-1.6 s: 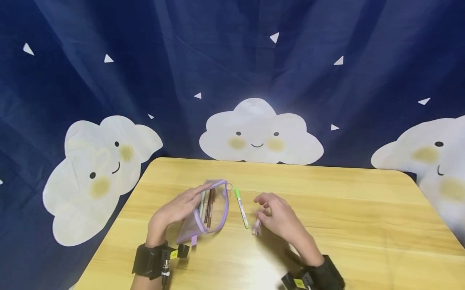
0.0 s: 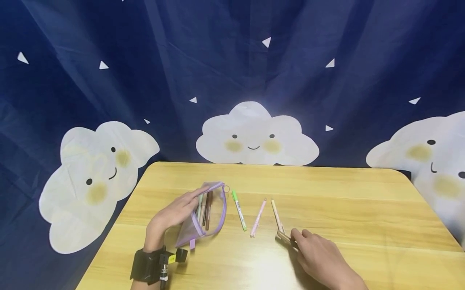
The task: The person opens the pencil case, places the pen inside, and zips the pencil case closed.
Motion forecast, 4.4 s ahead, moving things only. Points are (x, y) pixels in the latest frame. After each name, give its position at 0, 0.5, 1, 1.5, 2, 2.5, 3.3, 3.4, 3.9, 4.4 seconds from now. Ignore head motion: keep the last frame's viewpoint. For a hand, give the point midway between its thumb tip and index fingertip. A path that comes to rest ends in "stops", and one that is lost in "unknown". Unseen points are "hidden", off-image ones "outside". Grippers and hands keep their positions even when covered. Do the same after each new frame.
bronze pen: (291, 241) (271, 220) (257, 204) (245, 199) (233, 205) (221, 211) hidden hidden hidden hidden
right hand: (298, 249) (275, 226) (256, 207) (246, 201) (237, 205) (224, 209) (212, 209) (221, 206) (272, 205) (280, 217)

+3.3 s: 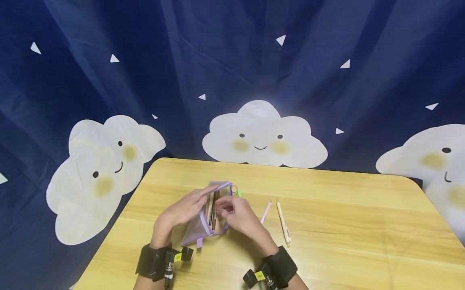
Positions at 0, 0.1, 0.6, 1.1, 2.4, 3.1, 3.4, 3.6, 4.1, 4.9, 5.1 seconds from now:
cream pen: (283, 223) (283, 223) (283, 223) (283, 215) (264, 209) (254, 210) (249, 211) (247, 212) (233, 210) (221, 209) (221, 209)
right hand: (218, 208) (226, 205) (278, 207) (286, 220) (262, 214) (252, 214) (248, 216) (244, 213) (232, 206) (261, 207) (266, 214)

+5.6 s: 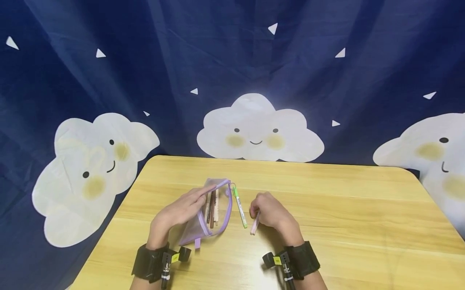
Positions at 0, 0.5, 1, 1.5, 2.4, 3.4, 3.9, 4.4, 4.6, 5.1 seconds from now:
pink pen: (256, 221) (259, 223) (261, 209) (257, 201) (235, 207) (210, 206) stops
green-capped white marker: (240, 208) (240, 208) (240, 208) (240, 208) (240, 208) (240, 208) (230, 199) (232, 200) (235, 201) (245, 193)
right hand: (258, 219) (262, 221) (264, 212) (259, 206) (237, 212) (231, 197) (236, 200) (240, 206) (242, 209) (248, 201)

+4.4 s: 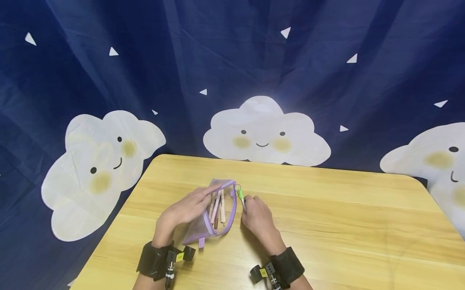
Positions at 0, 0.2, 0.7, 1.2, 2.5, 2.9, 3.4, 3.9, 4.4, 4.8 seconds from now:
purple mesh pencil case: (211, 213) (211, 214) (211, 214) (212, 214) (214, 214) (216, 216) (217, 218) (215, 218) (216, 218) (214, 225)
green-capped white marker: (243, 201) (245, 203) (255, 195) (245, 202) (224, 214) stops
left hand: (216, 190) (216, 190) (216, 190) (222, 190) (220, 192) (226, 196) (229, 197) (229, 186) (234, 184) (236, 186)
right hand: (245, 208) (247, 211) (254, 203) (249, 209) (233, 204) (246, 196) (245, 193) (241, 189) stops

